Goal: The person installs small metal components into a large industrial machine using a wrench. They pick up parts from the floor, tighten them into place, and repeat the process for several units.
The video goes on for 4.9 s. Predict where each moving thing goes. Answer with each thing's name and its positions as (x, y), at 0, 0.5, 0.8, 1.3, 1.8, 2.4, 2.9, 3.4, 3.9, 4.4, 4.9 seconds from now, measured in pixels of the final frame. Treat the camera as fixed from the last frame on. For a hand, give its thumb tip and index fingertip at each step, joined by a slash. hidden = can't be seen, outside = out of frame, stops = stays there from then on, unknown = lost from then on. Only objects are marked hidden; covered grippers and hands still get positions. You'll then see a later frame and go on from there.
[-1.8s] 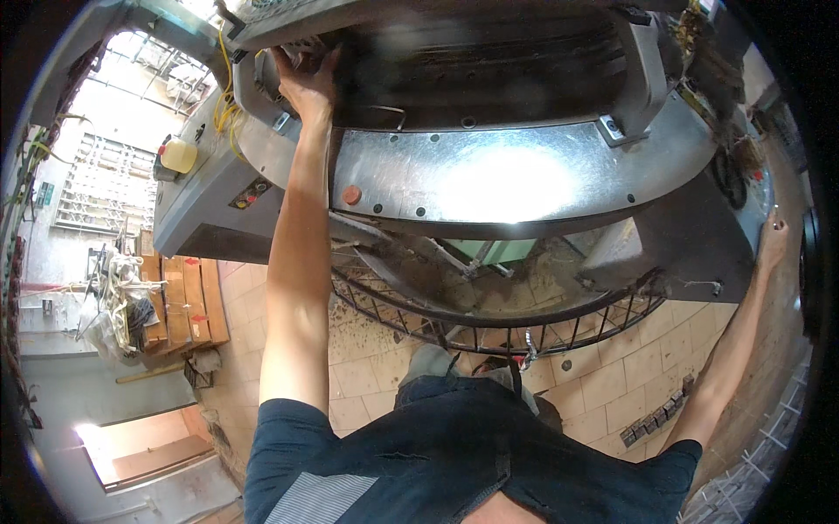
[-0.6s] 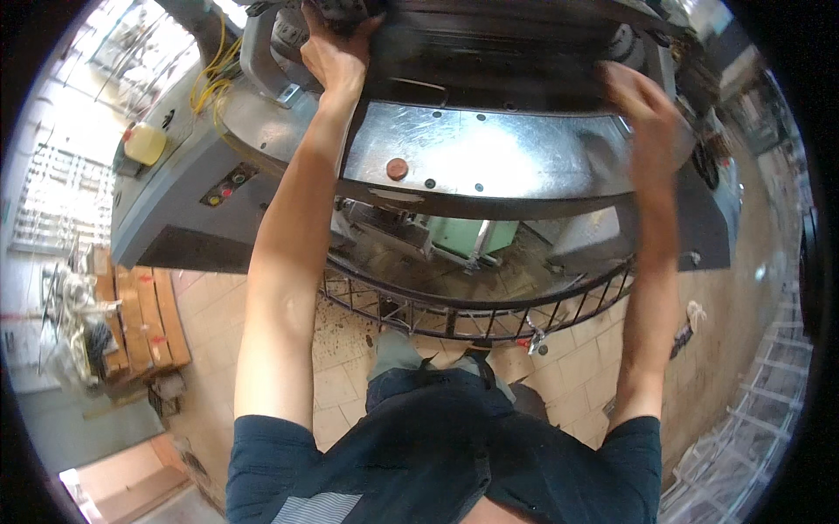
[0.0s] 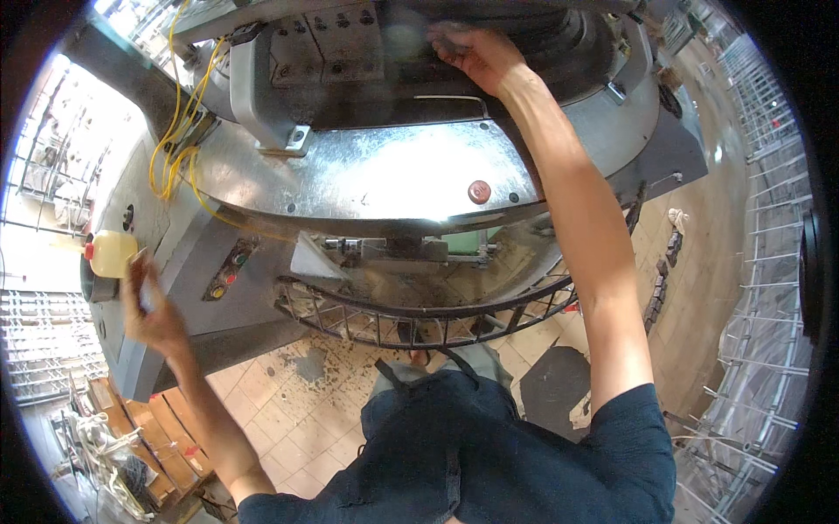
round metal pot: (97, 279) (95, 279) (97, 280) (103, 308) (131, 239) (226, 116) (211, 124) stops
L-shaped hex wrench: (454, 98) (454, 98) (454, 98) (454, 98) (454, 98) (453, 98) (453, 101) (479, 99) (436, 88) (392, 64) (389, 66)
dark metal cam block: (408, 45) (395, 45) (373, 44) (353, 41) stops
left hand: (150, 267)/(135, 254) (105, 288)/(84, 288) (106, 279)/(91, 272) (112, 325)/(96, 315) (148, 272)/(123, 250) (220, 120)/(238, 102) (216, 95)/(212, 81) (355, 59)/(353, 47) (348, 78)/(345, 58) (338, 69)/(336, 51) (332, 77)/(336, 63)
right hand: (448, 31)/(435, 25) (407, 21)/(399, 16) (411, 15)/(405, 10) (430, 12)/(425, 12) (365, 136)/(358, 127) (460, 121)/(460, 107) (466, 105)/(471, 102) (463, 97)/(466, 89) (430, 72)/(421, 66) (385, 68)/(383, 57) (381, 68)/(384, 59)

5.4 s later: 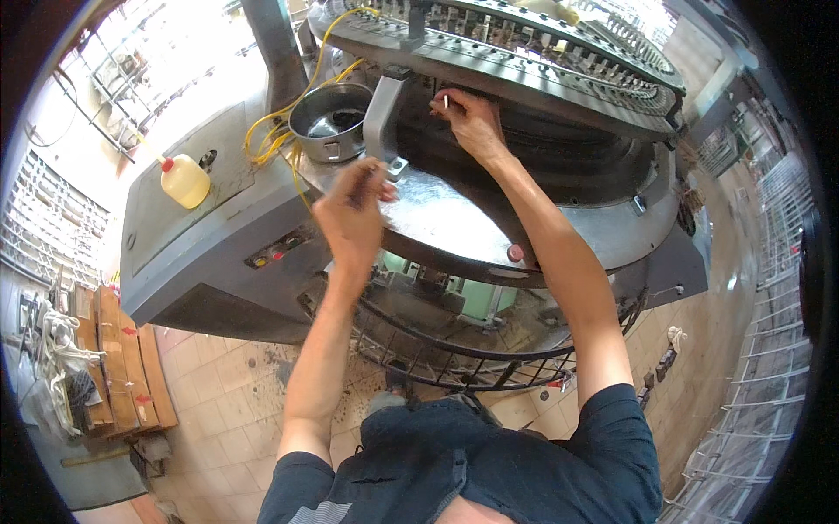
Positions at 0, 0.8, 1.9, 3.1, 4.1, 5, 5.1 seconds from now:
L-shaped hex wrench: (446, 102) (451, 116) (438, 98) (436, 116) (441, 119) (445, 104) (438, 100)
left hand: (379, 167)/(377, 158) (266, 156)/(255, 148) (273, 153)/(258, 147) (252, 154)/(245, 144) stops
right hand: (436, 102)/(437, 98) (431, 118)/(435, 108) (426, 117)/(432, 106) (433, 117)/(434, 112) (433, 118)/(433, 116) (424, 112)/(441, 116) (424, 97)/(438, 117)

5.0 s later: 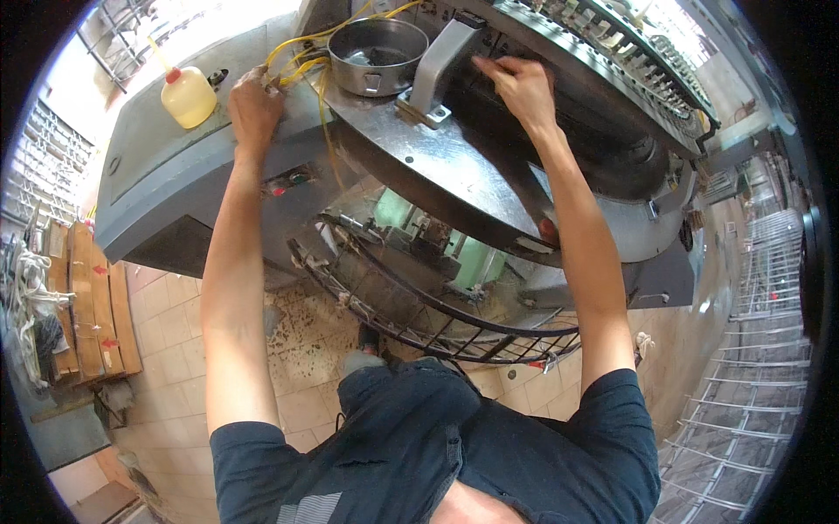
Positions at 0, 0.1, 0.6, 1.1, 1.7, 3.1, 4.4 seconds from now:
L-shaped hex wrench: (498, 65) (493, 60) (497, 67) hidden hidden (512, 90) (513, 94)
left hand: (272, 80)/(263, 64) (273, 80)/(265, 64) (273, 80)/(269, 66) (275, 79)/(272, 71) (275, 80)/(274, 73) (284, 79)/(283, 77) (262, 85)/(259, 75)
right hand: (474, 68)/(486, 77) (478, 53)/(484, 77) (487, 64)/(491, 63) (502, 85)/(500, 79) (505, 91)/(497, 86) (524, 102)/(525, 102) (506, 90)/(494, 83)

